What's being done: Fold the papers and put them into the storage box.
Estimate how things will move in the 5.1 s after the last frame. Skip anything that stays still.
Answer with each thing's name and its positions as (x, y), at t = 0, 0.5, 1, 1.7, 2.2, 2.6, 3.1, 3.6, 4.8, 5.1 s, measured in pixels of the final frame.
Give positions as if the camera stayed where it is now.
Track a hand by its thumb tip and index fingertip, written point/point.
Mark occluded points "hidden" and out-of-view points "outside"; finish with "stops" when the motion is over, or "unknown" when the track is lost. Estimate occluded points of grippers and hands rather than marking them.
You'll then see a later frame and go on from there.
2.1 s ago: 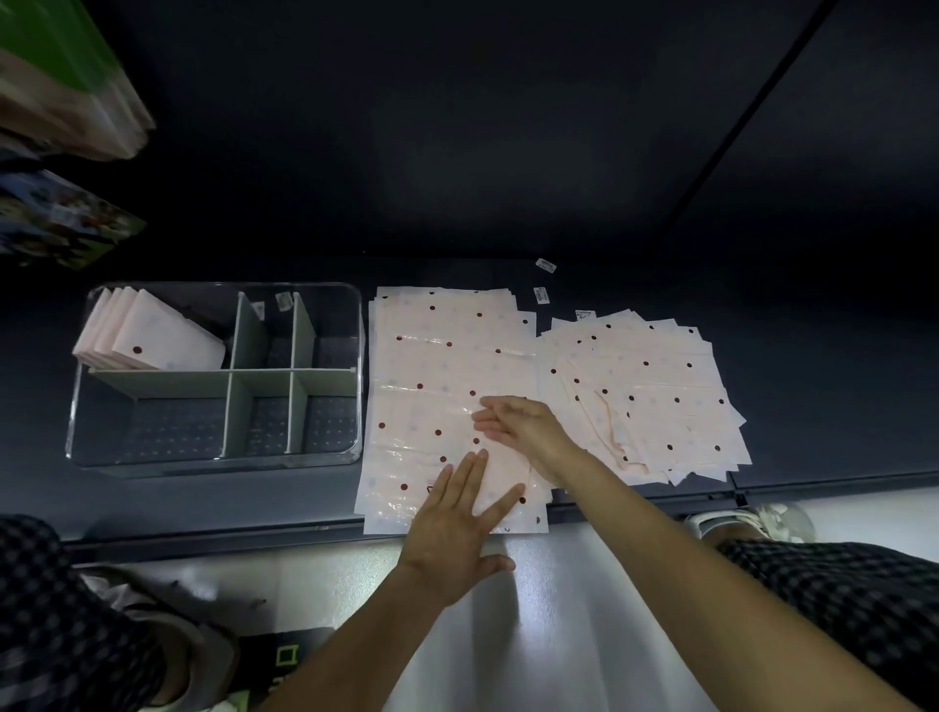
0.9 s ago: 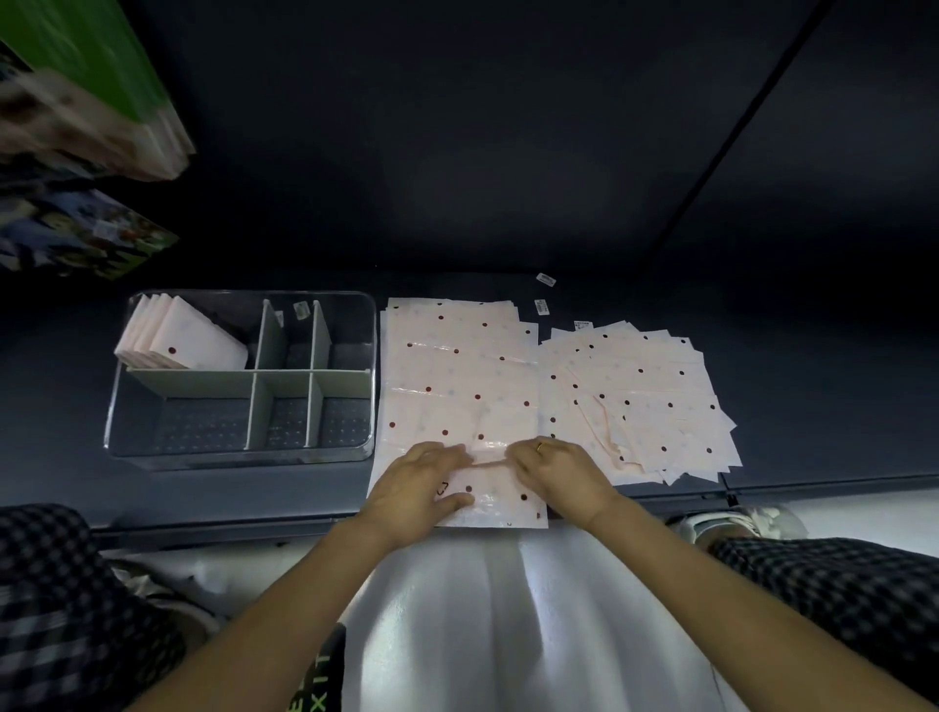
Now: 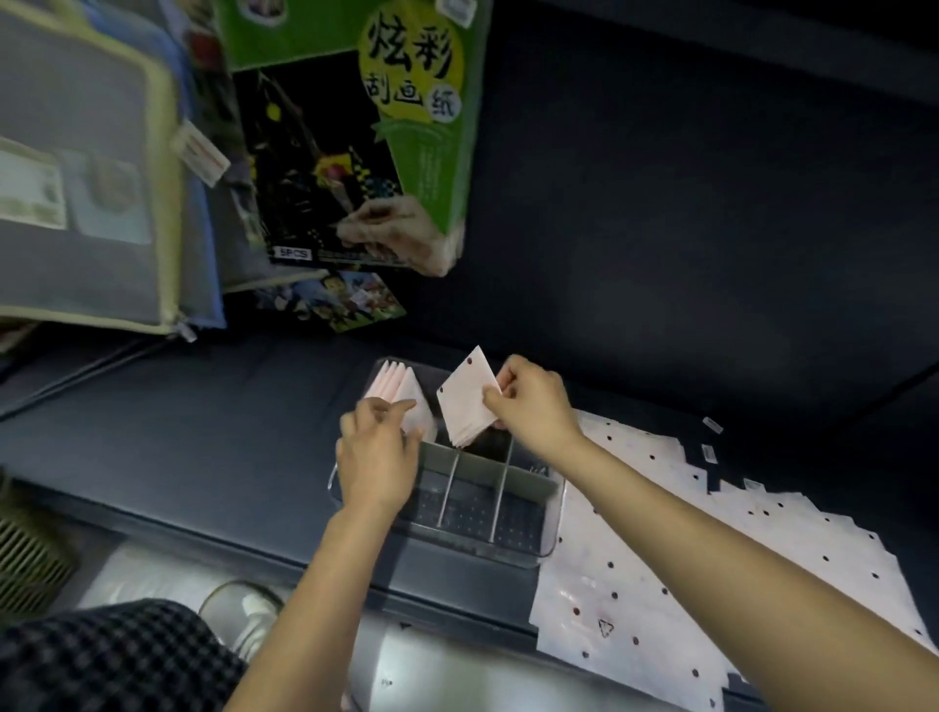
pink polka-dot plastic bag: (468, 396) (421, 395) (410, 403) (422, 406) stops
pink polka-dot plastic bag: (624, 595) (624, 595) (624, 595) (636, 583) (658, 597) (713, 630) (695, 570) (649, 554) (655, 586) (649, 586)
left hand: (412, 425)/(407, 398) (405, 432)/(401, 402) (398, 438)/(385, 408) (593, 677)/(597, 607) (615, 677)/(617, 624) (653, 644)/(652, 653) (673, 593)/(672, 559) (638, 682)/(612, 614) (614, 623)/(599, 585) (613, 612)/(601, 569)
right hand: (488, 390)/(498, 396) (415, 394)/(426, 402) (423, 389)/(415, 409) (684, 705)/(672, 640) (711, 680)/(730, 690) (762, 626)/(784, 649) (709, 493)/(710, 505) (705, 500)/(698, 497) (684, 662)/(684, 640) (697, 646)/(694, 636)

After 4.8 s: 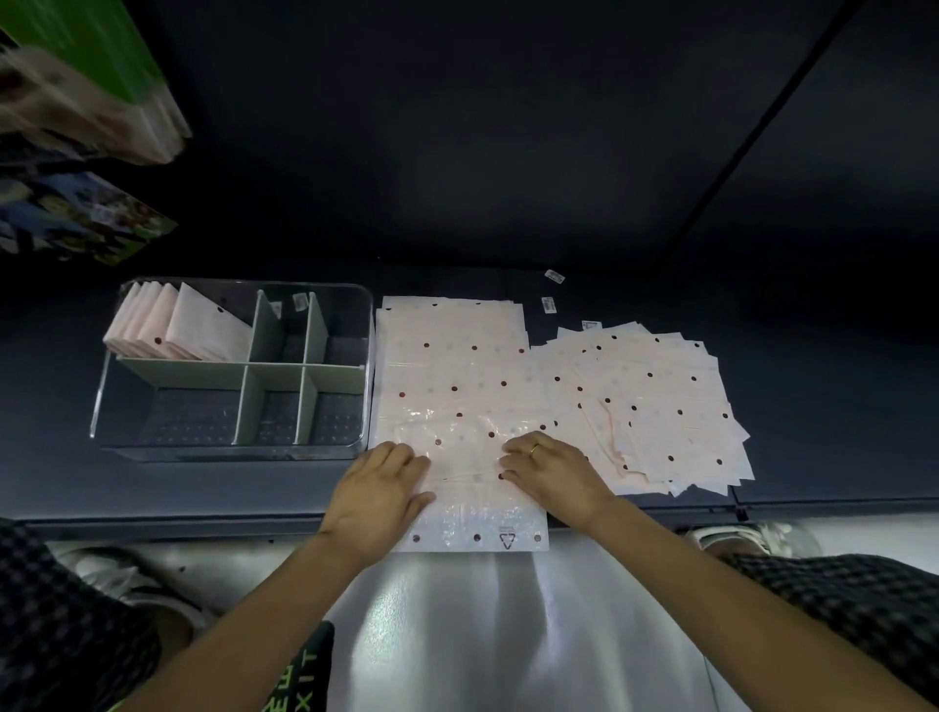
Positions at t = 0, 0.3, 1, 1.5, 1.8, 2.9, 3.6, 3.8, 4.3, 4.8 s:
pink polka-dot plastic bag: (472, 443) (472, 445) (468, 453) (487, 445) (481, 448) (484, 448) (486, 471) (489, 468) (478, 464) (477, 466)
left hand: (437, 486)/(429, 457) (444, 476)/(436, 442) (452, 484)/(446, 437) (440, 467)/(449, 421) (467, 495)/(465, 433) (480, 501)/(480, 455) (463, 494)/(469, 488) (461, 488)/(449, 494) (449, 474)/(436, 467) (462, 555)/(473, 488)
right hand: (519, 500)/(514, 483) (532, 484)/(525, 476) (516, 485)/(516, 470) (499, 414)/(498, 420) (500, 412)/(500, 420) (565, 494)/(551, 468) (486, 535)/(474, 488) (508, 503)/(500, 488) (493, 468)/(523, 477) (490, 464)/(510, 480)

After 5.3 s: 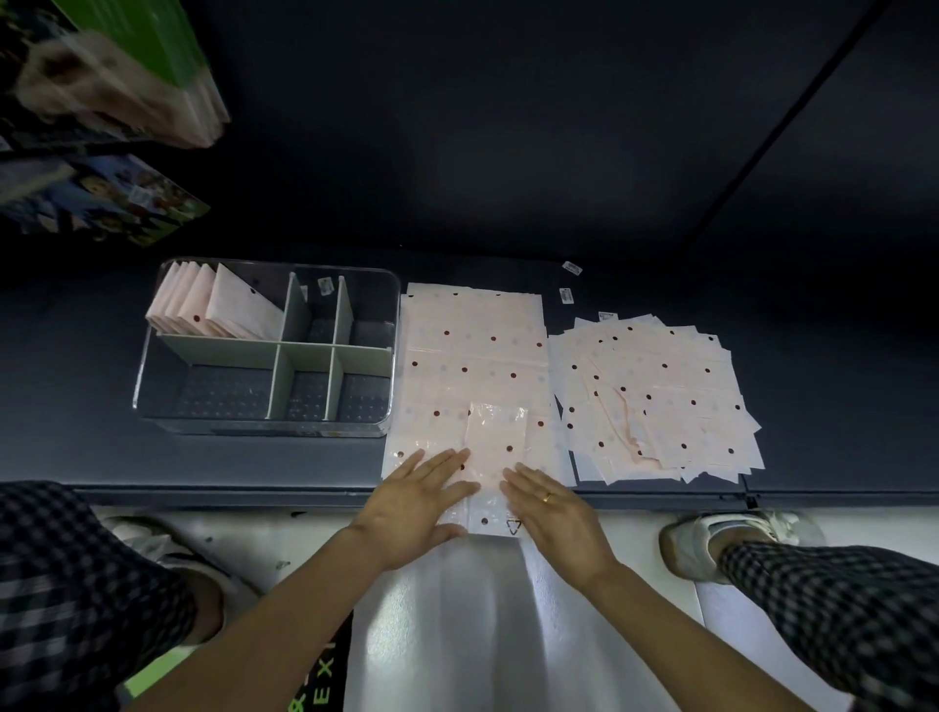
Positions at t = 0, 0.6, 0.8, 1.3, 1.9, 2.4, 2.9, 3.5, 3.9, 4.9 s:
pink polka-dot plastic bag: (496, 452) (494, 444) (489, 445) (402, 351) (265, 286) (239, 297) (245, 308) stops
pink polka-dot plastic bag: (440, 429) (440, 429) (440, 429) (440, 429) (440, 429) (440, 429) (440, 429) (475, 451) (501, 417) (488, 432)
left hand: (471, 520)/(484, 472) (472, 510)/(471, 463) (471, 481)/(472, 434) (359, 351)/(365, 353) (226, 331)/(214, 305) (205, 333)/(202, 306) (341, 363)/(352, 358) (423, 511)/(434, 509) (423, 395)/(433, 374) (432, 507)/(423, 489)
right hand: (517, 518)/(505, 487) (534, 513)/(517, 497) (518, 458)/(516, 448) (423, 330)/(416, 326) (264, 280)/(268, 278) (221, 296)/(229, 326) (457, 435)/(451, 420) (542, 505)/(543, 508) (561, 395)/(560, 406) (556, 509)/(547, 480)

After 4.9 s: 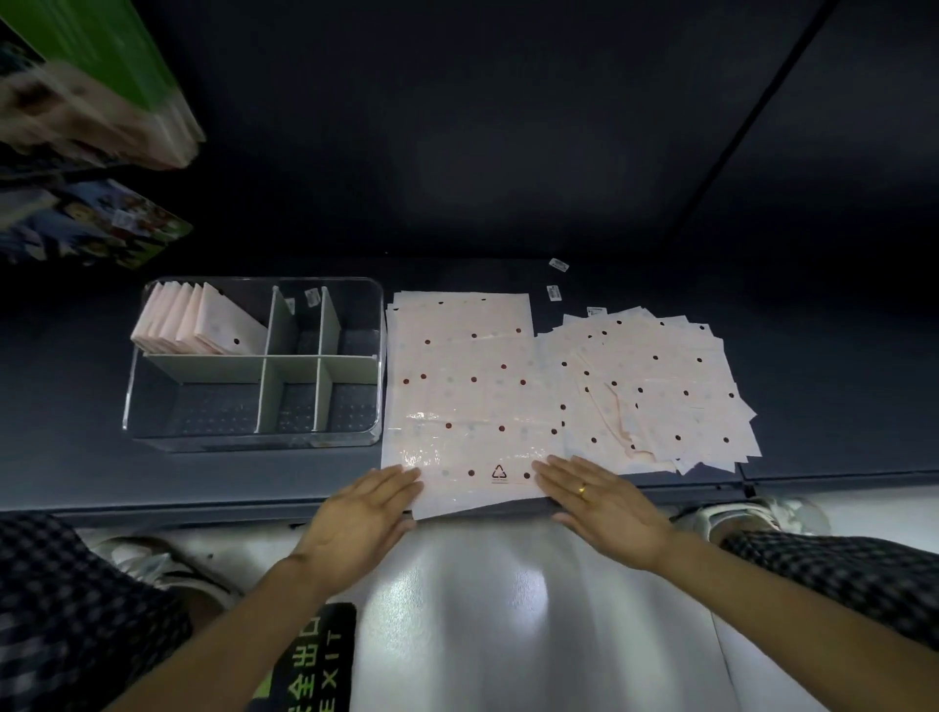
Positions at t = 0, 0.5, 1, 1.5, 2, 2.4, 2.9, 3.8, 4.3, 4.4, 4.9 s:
pink polka-dot plastic bag: (477, 433) (478, 436) (481, 436) (498, 438) (483, 438) (488, 437) (471, 454) (467, 447) (465, 446) (464, 446) (454, 423)
left hand: (424, 511)/(416, 494) (448, 483)/(441, 465) (439, 475)/(444, 430) (481, 473)/(481, 418) (451, 480)/(453, 424) (493, 489)/(492, 443) (485, 491)/(483, 476) (464, 514)/(470, 479) (459, 520)/(455, 453) (459, 514)/(453, 449) (427, 417)/(434, 420)
right hand: (550, 507)/(541, 478) (526, 497)/(525, 478) (538, 447)/(538, 454) (533, 404)/(529, 398) (525, 464)/(520, 422) (584, 488)/(551, 455) (497, 488)/(504, 488) (491, 497)/(483, 476) (514, 511)/(491, 477) (523, 515)/(493, 481) (479, 413)/(463, 416)

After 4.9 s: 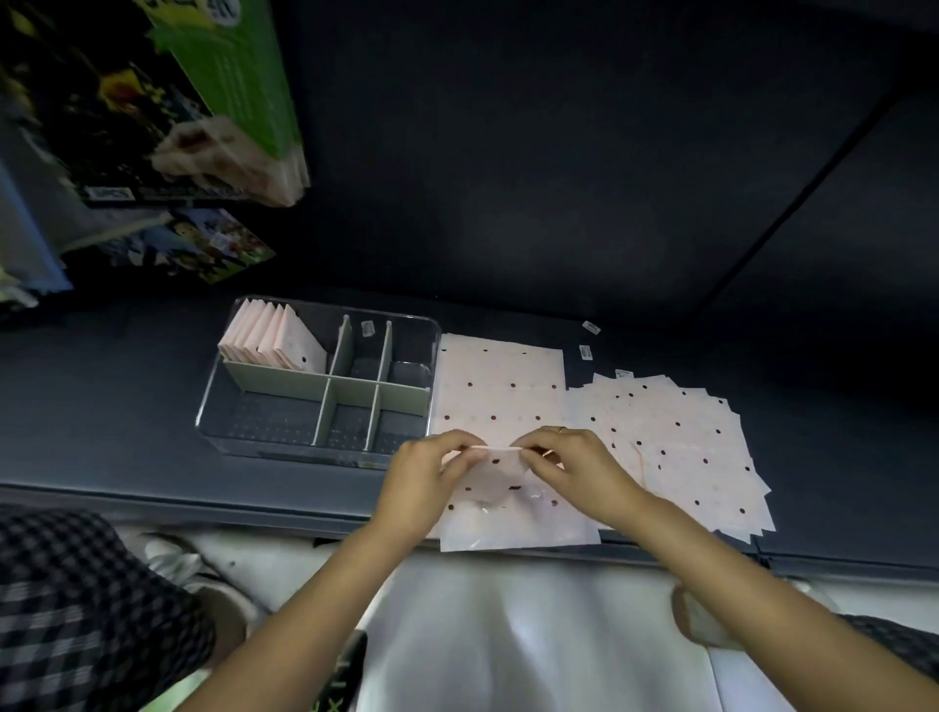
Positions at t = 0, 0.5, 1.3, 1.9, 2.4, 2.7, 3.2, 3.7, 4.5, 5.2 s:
pink polka-dot plastic bag: (499, 457) (418, 409) (307, 332) (306, 336) stops
pink polka-dot plastic bag: (509, 502) (509, 502) (509, 502) (509, 502) (509, 502) (509, 502) (499, 483) (535, 465) (515, 464) (516, 467)
left hand: (481, 447)/(485, 451) (402, 399)/(401, 398) (284, 367)/(270, 339) (279, 360)/(276, 340) (275, 358)/(268, 339) (420, 399)/(425, 397) (477, 544)/(484, 533) (483, 429)/(493, 395) (495, 559)/(506, 496) (488, 524)/(487, 500)
right hand: (524, 450)/(509, 452) (420, 377)/(423, 389) (304, 310)/(316, 307) (289, 317)/(307, 326) (317, 320)/(314, 326) (498, 461)/(499, 443) (555, 551)/(547, 535) (580, 431)/(586, 445) (552, 560)/(554, 510) (576, 527)/(559, 510)

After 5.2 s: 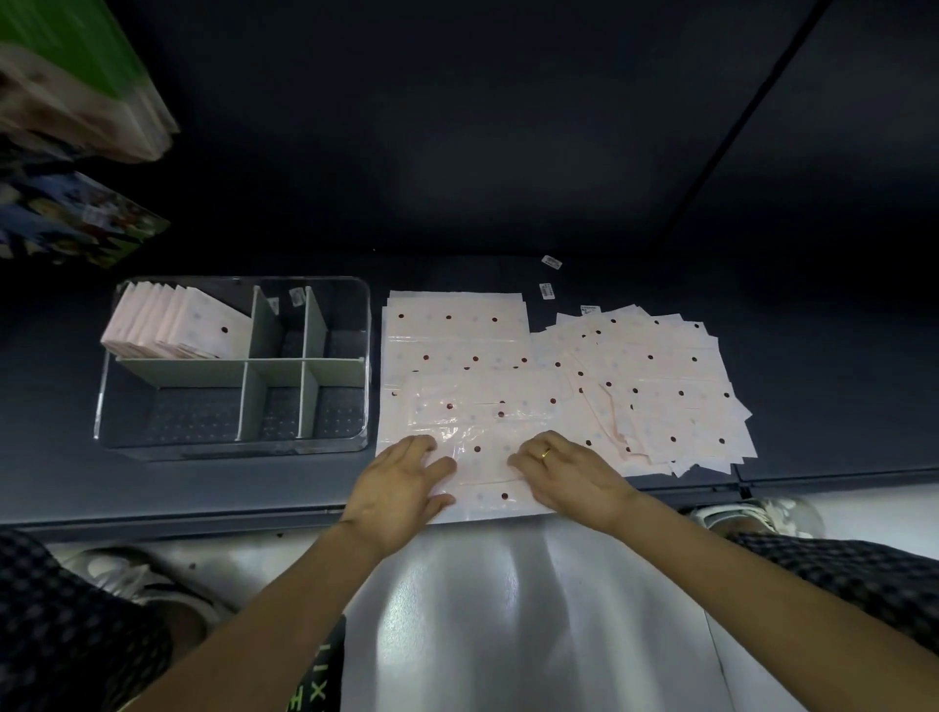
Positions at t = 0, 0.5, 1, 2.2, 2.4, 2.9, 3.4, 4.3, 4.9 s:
pink polka-dot plastic bag: (481, 429) (485, 433) (502, 439) (482, 440) (481, 439) (458, 462) (465, 465) (458, 457) (456, 455)
left hand: (449, 497)/(447, 471) (457, 487)/(454, 448) (456, 471)/(468, 432) (452, 509)/(456, 453) (456, 496)/(454, 453) (458, 557)/(472, 518) (441, 501)/(456, 493) (445, 518)/(452, 448) (439, 543)/(463, 484)
right hand: (547, 485)/(526, 471) (538, 466)/(532, 458) (528, 406)/(525, 414) (555, 474)/(548, 443) (580, 476)/(561, 457) (494, 571)/(479, 506) (512, 497)/(487, 480) (467, 435)/(492, 455) (486, 503)/(480, 477)

